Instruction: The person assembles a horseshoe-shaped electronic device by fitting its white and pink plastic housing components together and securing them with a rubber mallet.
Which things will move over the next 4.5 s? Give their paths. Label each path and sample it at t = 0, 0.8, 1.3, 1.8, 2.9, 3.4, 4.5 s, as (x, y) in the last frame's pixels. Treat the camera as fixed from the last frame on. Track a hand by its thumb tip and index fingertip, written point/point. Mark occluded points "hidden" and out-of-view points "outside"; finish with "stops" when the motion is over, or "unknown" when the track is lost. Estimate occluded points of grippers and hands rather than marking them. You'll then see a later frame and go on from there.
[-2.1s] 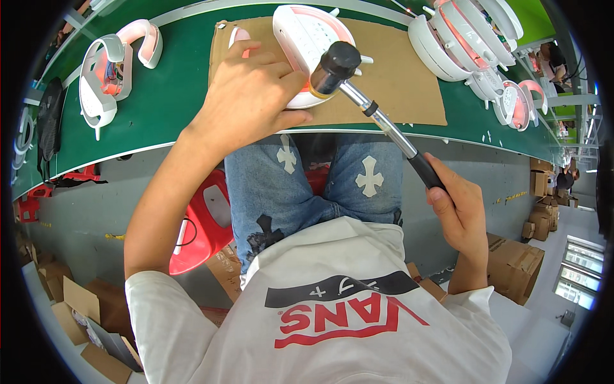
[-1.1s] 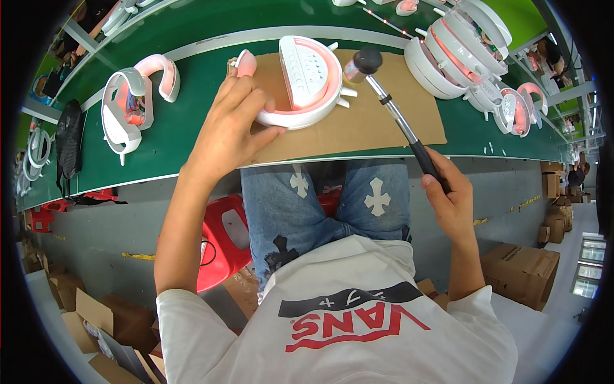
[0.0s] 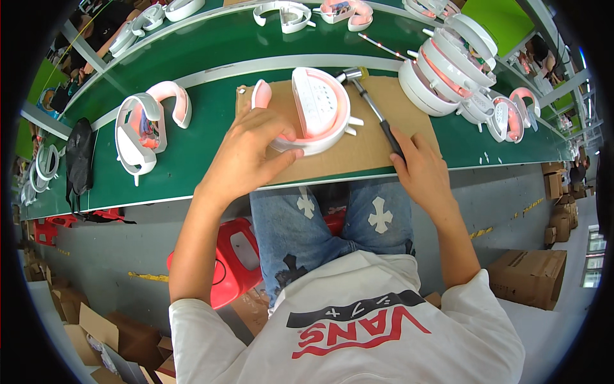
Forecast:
rubber mallet with black grip: (374, 108) (399, 142) (413, 164) stops
white and pink horseshoe clock lamp: (309, 110) (304, 117) (304, 117) (304, 117) (304, 117) (312, 109) (342, 73)
white and pink lamp housing with loose ring panel: (147, 127) (147, 127) (147, 130) (124, 135) (108, 134) stops
white and pink lamp housing with loose ring panel: (343, 13) (343, 13) (301, 13) (272, 28) (175, 119) (174, 106) (174, 106)
left hand: (291, 150)/(285, 137) (275, 70)/(271, 78) (190, 113)/(184, 91) (158, 129)/(155, 104) (241, 142)/(244, 131) (273, 102)/(259, 95) (354, 87)/(344, 36)
right hand: (403, 154)/(400, 126) (231, 36)/(229, 32) outside (281, 8)/(283, 3) (181, 87)/(178, 79) (331, 79)/(327, 55) (355, 99)/(342, 36)

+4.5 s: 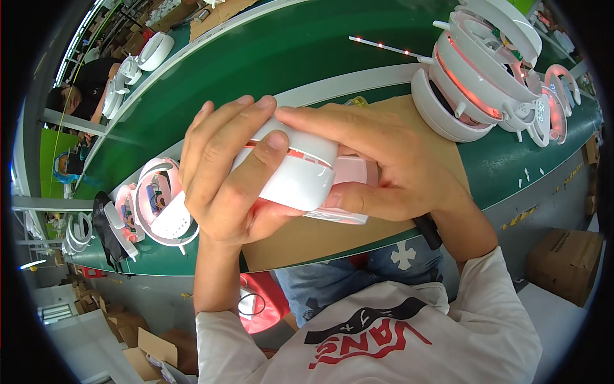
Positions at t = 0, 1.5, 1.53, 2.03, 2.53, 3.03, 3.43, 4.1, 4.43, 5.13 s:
white and pink horseshoe clock lamp: (302, 173) (318, 164) (318, 162) (325, 167) (324, 167) (322, 169) (317, 165) (322, 162) (338, 158) (312, 183)
left hand: (316, 206)/(281, 129) (333, 209)/(322, 122) (334, 207)/(320, 119) (338, 212)/(318, 132) (332, 210)/(321, 136) (334, 203)/(315, 130) (330, 208)/(307, 132) (326, 193)/(311, 121) (338, 154)/(332, 98) (298, 112)/(310, 94)
right hand: (327, 210)/(286, 114) (307, 216)/(320, 114) (309, 215)/(322, 112) (318, 214)/(329, 122) (322, 214)/(324, 114) (321, 211)/(324, 109) (325, 229)/(319, 110) (316, 205)/(319, 107) (337, 173)/(330, 99) (321, 139)/(313, 101)

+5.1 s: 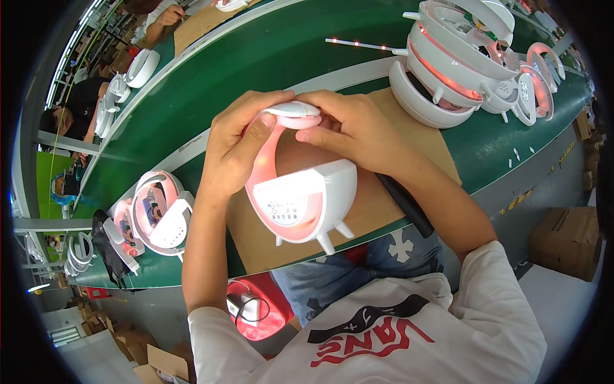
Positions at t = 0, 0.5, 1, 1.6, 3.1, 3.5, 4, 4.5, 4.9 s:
white and pink horseshoe clock lamp: (299, 180) (322, 192) (330, 198) (318, 211) (325, 207) (315, 206) (327, 204) (293, 202) (303, 202)
left hand: (279, 113)/(290, 95) (286, 115)/(306, 112) (289, 130)/(306, 107) (282, 144)/(301, 126) (283, 154)/(297, 129) (291, 149)/(300, 125) (298, 152)/(294, 118) (297, 157)/(285, 100) (298, 164)/(294, 106)
right hand: (304, 137)/(294, 101) (304, 139)/(319, 114) (305, 146)/(317, 119) (305, 164)/(308, 131) (303, 170)/(326, 138) (307, 162)/(331, 140) (309, 154)/(323, 130) (316, 145)/(303, 124) (315, 141)/(297, 126)

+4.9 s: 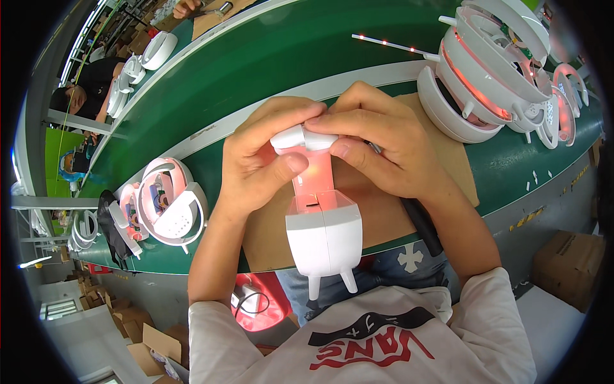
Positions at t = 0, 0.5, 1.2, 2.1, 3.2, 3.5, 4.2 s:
white and pink horseshoe clock lamp: (319, 209) (314, 212) (316, 217) (327, 225) (326, 224) (333, 228) (329, 224)
left hand: (317, 169)/(318, 104) (316, 175)/(317, 110) (327, 177)/(325, 119) (351, 174)/(355, 146) (347, 164)/(370, 135) (352, 168)/(365, 139) (355, 145)/(369, 130)
right hand: (338, 146)/(320, 128) (333, 150)/(321, 131) (336, 162)/(323, 147) (362, 137)/(321, 153) (400, 140)/(369, 146) (382, 133)/(352, 146) (403, 132)/(362, 148)

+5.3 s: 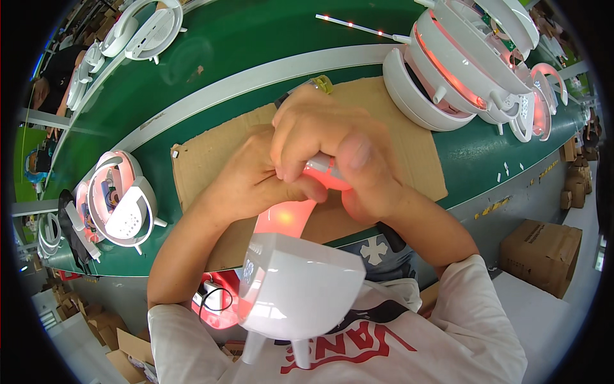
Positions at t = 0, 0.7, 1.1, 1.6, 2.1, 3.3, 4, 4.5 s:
rubber mallet with black grip: (390, 236) (390, 236) (390, 236) (390, 236) (343, 159) (362, 188) (411, 161) (367, 196)
white and pink horseshoe clock lamp: (296, 254) (292, 248) (302, 231) (296, 230) (232, 164) (240, 172) (211, 156) (256, 127)
left hand: (327, 195)/(330, 161) (315, 194)/(319, 144) (315, 172)/(302, 136) (297, 167)/(277, 136) (261, 122)/(278, 95) (285, 144)/(284, 125) (296, 166)/(268, 144) (283, 180)/(272, 150)
right hand: (328, 145)/(301, 172) (345, 99)/(291, 173) (324, 105)/(274, 141) (295, 100)/(269, 121) (390, 219)/(393, 185) (425, 260)/(430, 225) (436, 227)/(432, 201) (426, 255)/(425, 224)

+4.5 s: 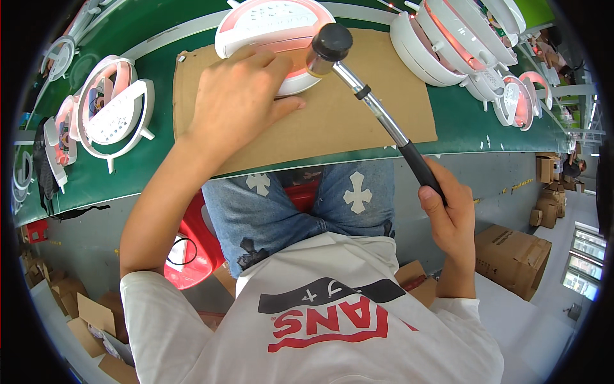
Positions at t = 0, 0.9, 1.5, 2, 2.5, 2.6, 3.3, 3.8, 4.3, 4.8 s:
rubber mallet with black grip: (376, 108) (406, 109) (373, 113) (432, 114) (380, 125) (382, 119) (381, 117) (382, 120) (385, 121) (423, 109)
white and pink horseshoe clock lamp: (274, 43) (303, 50) (293, 56) (295, 54) (293, 55) (293, 53) (287, 57) (292, 58) (295, 58) (301, 59)
left hand: (287, 98)/(283, 69) (278, 93)/(273, 68) (292, 98)/(290, 76) (294, 98)/(290, 79) (295, 100)/(292, 78) (292, 104)/(291, 77) (258, 97)/(269, 65) (284, 105)/(288, 79) (288, 107)/(289, 80) (280, 104)/(291, 73)
right hand: (423, 187)/(422, 157) (435, 183)/(430, 159) (422, 190)/(417, 159) (451, 208)/(451, 164) (421, 214)/(424, 184) (424, 208)/(425, 180) (424, 201)/(424, 174) (414, 220)/(416, 187) (419, 213)/(422, 186) (429, 222)/(432, 186)

